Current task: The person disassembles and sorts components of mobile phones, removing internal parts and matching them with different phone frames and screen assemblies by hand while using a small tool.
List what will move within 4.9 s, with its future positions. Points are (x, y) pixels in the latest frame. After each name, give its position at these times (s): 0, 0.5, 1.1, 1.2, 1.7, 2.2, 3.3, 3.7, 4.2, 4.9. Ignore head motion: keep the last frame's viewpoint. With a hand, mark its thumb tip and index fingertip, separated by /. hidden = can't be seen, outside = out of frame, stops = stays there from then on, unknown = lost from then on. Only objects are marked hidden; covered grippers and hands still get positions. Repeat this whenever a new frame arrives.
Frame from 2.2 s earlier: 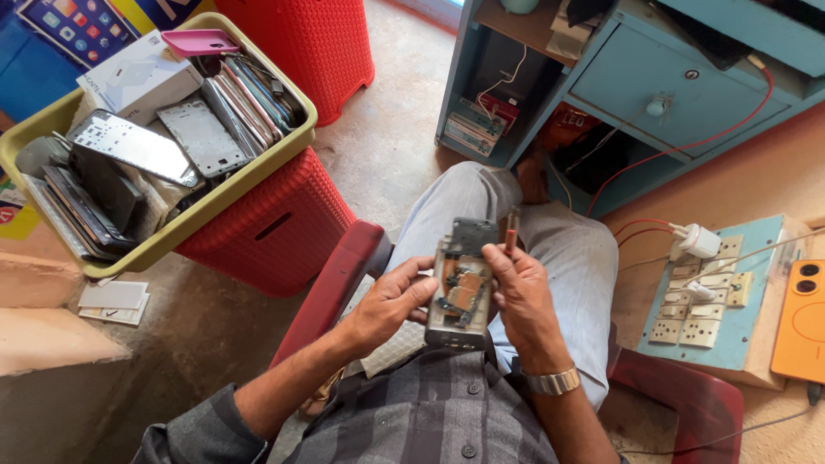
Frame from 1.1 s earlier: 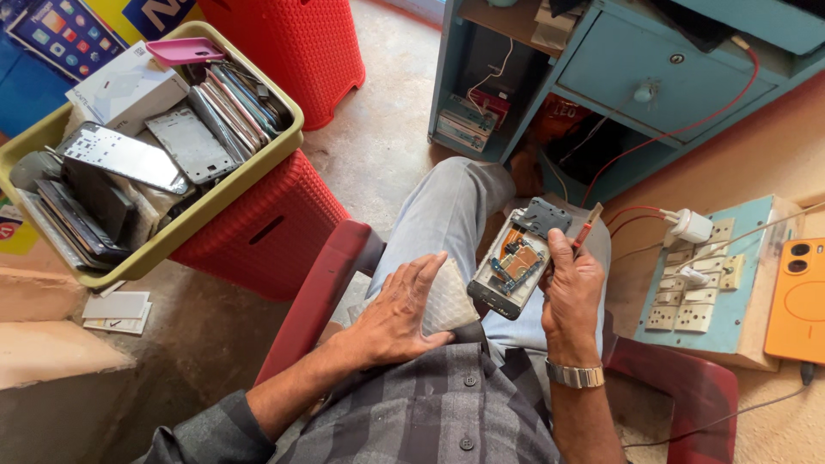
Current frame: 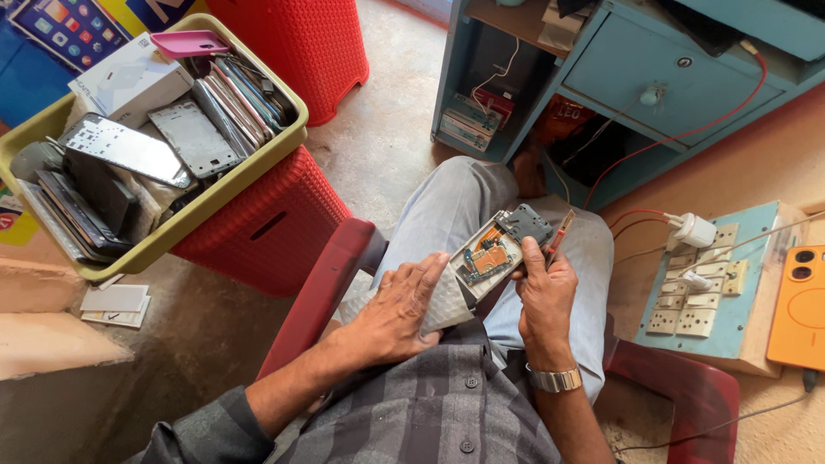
opened phone assembly with orange flex cable and black top plate: (496, 253) (472, 254) (454, 257) (454, 258) (454, 254) hidden hidden hidden hidden hidden
bubble wrap pouch: (423, 300) (418, 284) (416, 287) (416, 287) (415, 285) (417, 284) (399, 264) (127, 136) (191, 142) (178, 139)
small red cutter tool: (559, 236) (535, 244) (495, 251) (490, 255) (508, 231) (473, 268) (532, 239) (552, 251) stops
left hand: (437, 338)/(443, 255) (427, 315)/(420, 233) (434, 315)/(424, 234) (433, 314)/(424, 234) (425, 317)/(414, 235) (425, 316)/(415, 234) (396, 251)/(403, 247) (123, 127)/(122, 126) (186, 135)/(177, 137) (296, 118)/(285, 100)
right hand: (530, 241)/(522, 239) (505, 252)/(500, 248) (467, 268)/(464, 266) (462, 271)/(459, 271) (480, 259)/(483, 243) (455, 281)/(445, 267) (511, 261)/(507, 239) (533, 260)/(527, 249) (530, 264)/(523, 255) (532, 266)/(526, 257)

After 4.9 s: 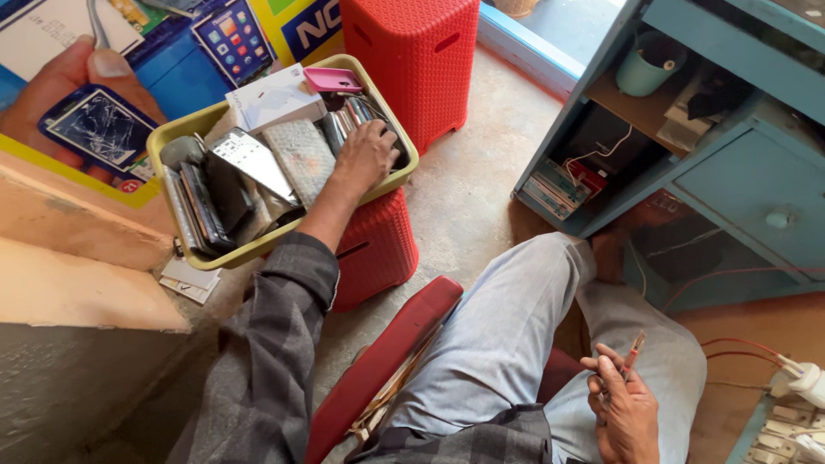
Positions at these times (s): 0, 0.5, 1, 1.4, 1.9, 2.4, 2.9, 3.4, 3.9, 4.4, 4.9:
left hand: (397, 153)/(391, 134) (380, 159)/(370, 149) (392, 154)/(373, 145) (395, 153)/(374, 135) (399, 159)/(378, 132) (402, 148)/(377, 136) (385, 144)/(376, 151) (388, 149)/(373, 135) (394, 152)/(388, 136) (370, 152)/(363, 145) (377, 153)/(362, 136)

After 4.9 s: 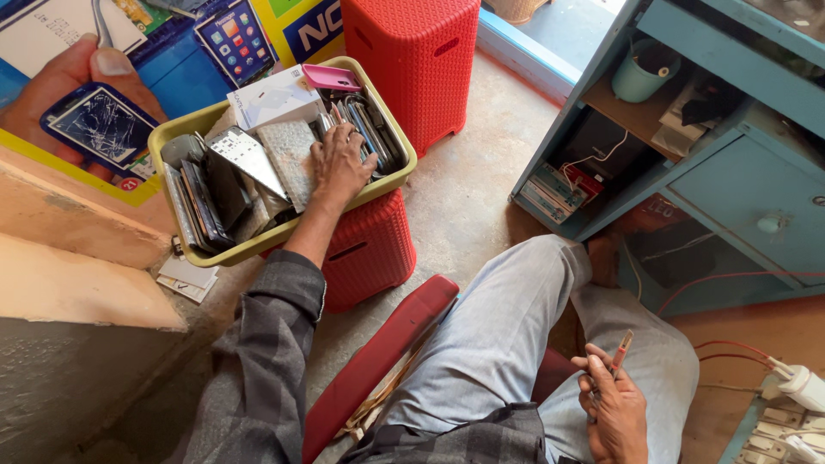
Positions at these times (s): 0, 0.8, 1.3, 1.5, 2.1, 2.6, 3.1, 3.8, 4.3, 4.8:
small red cutter tool: (620, 353) (620, 355) (618, 353) (618, 354) (617, 353) (617, 356) (617, 352) (610, 340) (610, 345) (617, 385)
black phone screen with grey frame and copper patch: hidden hidden hidden hidden hidden hidden (356, 107) (354, 117) (549, 336) (575, 367)
blue-backed phone display panel: hidden hidden hidden hidden hidden hidden hidden hidden (604, 335) (576, 339)
left hand: (375, 157)/(361, 141) (388, 162)/(367, 156) (376, 163)/(365, 162) (365, 152)/(361, 158) (364, 132)/(366, 109) (368, 138)/(356, 105) (331, 109)/(308, 69) (332, 147)/(295, 107) (491, 353)/(505, 312) (548, 430)/(543, 333)
right hand: (597, 360)/(588, 348) (595, 361)/(587, 349) (594, 360)/(586, 348) (594, 360)/(586, 348) (594, 359)/(586, 347) (594, 361)/(586, 348) (594, 360)/(586, 347) (582, 348)/(578, 332) (578, 345)/(569, 350) (571, 379)/(564, 379)

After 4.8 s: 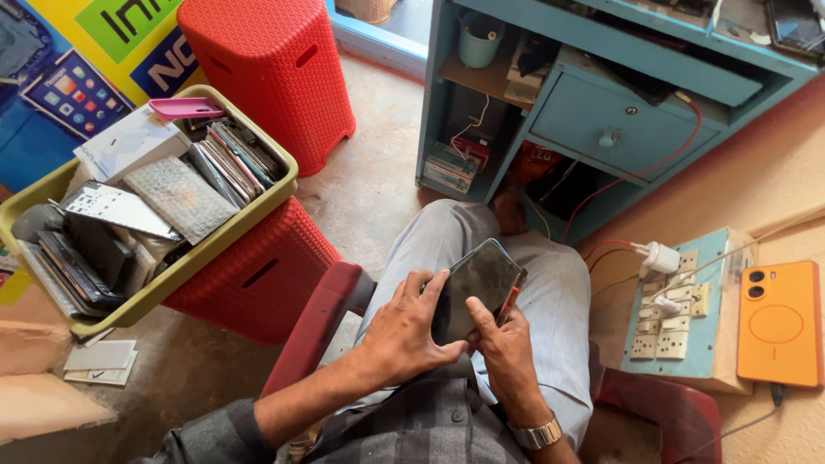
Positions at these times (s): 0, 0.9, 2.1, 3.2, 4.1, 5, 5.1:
small red cutter tool: (512, 295) (497, 305) (547, 306) (550, 306) (534, 308) stops
black phone screen with grey frame and copper patch: (474, 291) (467, 303) (362, 275) (377, 292) (386, 309) (396, 340) (399, 340)
blue-backed phone display panel: (466, 267) (435, 286) (465, 306) (484, 290) stops
left hand: (462, 349)/(440, 271) (433, 354)/(455, 296) (344, 310)/(363, 277) (372, 301)/(379, 285) (359, 278)/(405, 278) (377, 308)/(403, 303) (381, 315)/(403, 303)
right hand: (475, 303)/(472, 306) (477, 315)/(467, 310) (516, 321)/(513, 292) (515, 324)/(515, 302) (507, 330)/(502, 308) stops

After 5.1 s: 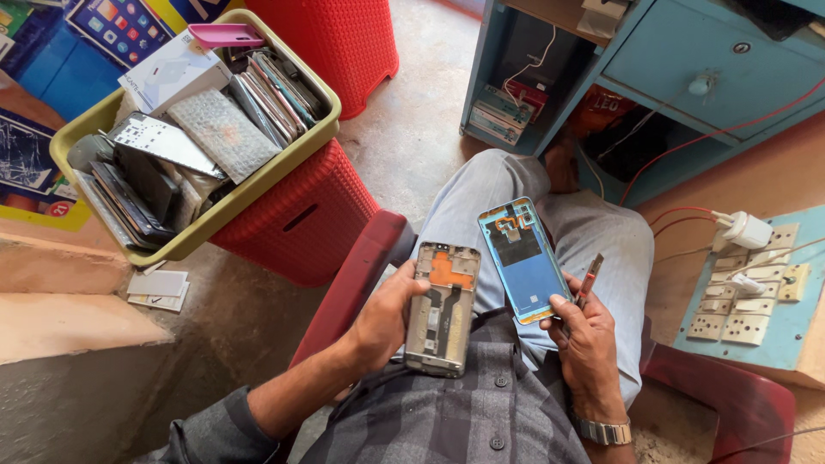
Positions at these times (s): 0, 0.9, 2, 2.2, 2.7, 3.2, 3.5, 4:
small red cutter tool: (588, 280) (587, 279) (583, 277) (567, 278) (548, 294) (509, 293) (493, 294) (489, 294)
black phone screen with grey frame and copper patch: (441, 308) (458, 307) (428, 286) (430, 287) (439, 269) (445, 270) (455, 272) (463, 271)
blue-backed phone display panel: (525, 259) (524, 259) (523, 259) (506, 259) (501, 255) (480, 263) (471, 269) (472, 271)
left hand: (423, 281)/(447, 269) (448, 299)/(448, 255) (427, 263)/(442, 251) (425, 263)/(451, 241) (437, 258)/(455, 224) (449, 254)/(458, 219) (458, 251)/(458, 213) (475, 250)/(447, 209)
right hand: (557, 299)/(555, 276) (556, 298)/(554, 276) (555, 299)/(552, 277) (538, 302)/(537, 274) (525, 306)/(525, 274) (486, 322)/(494, 283) (465, 335)/(480, 284) (464, 336)/(477, 288)

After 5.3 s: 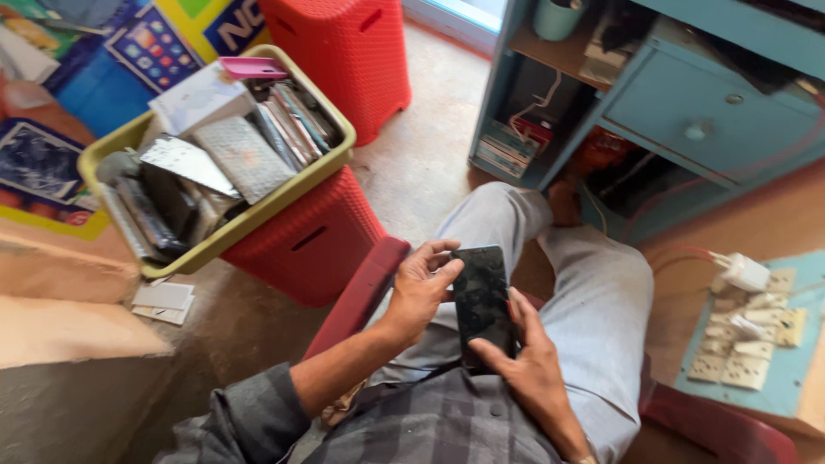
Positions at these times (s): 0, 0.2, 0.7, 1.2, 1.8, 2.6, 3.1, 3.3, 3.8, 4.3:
small red cutter tool: (513, 307) (529, 315) (543, 310) (552, 313) (546, 312) (541, 314) (537, 315) (537, 314) stops
black phone screen with grey frame and copper patch: (483, 308) (483, 292) (436, 243) (254, 114) (324, 135) (333, 130) hidden hidden hidden hidden
left hand: (458, 261)/(461, 243) (453, 253)/(455, 234) (424, 241)/(434, 239) (242, 110)/(250, 114) (312, 116)/(308, 116) (315, 97)/(301, 90) (298, 90)/(297, 87) (303, 137)/(296, 124) (303, 151)/(294, 128) (302, 153)/(289, 141)
right hand: (476, 342)/(512, 290) (507, 331)/(499, 323) (532, 326)/(519, 308) (538, 328)/(529, 313) (531, 326)/(524, 313) (526, 330)/(520, 318) (520, 333)/(515, 320) (521, 331)/(515, 318) (524, 325)/(518, 314) (525, 323)/(519, 313)

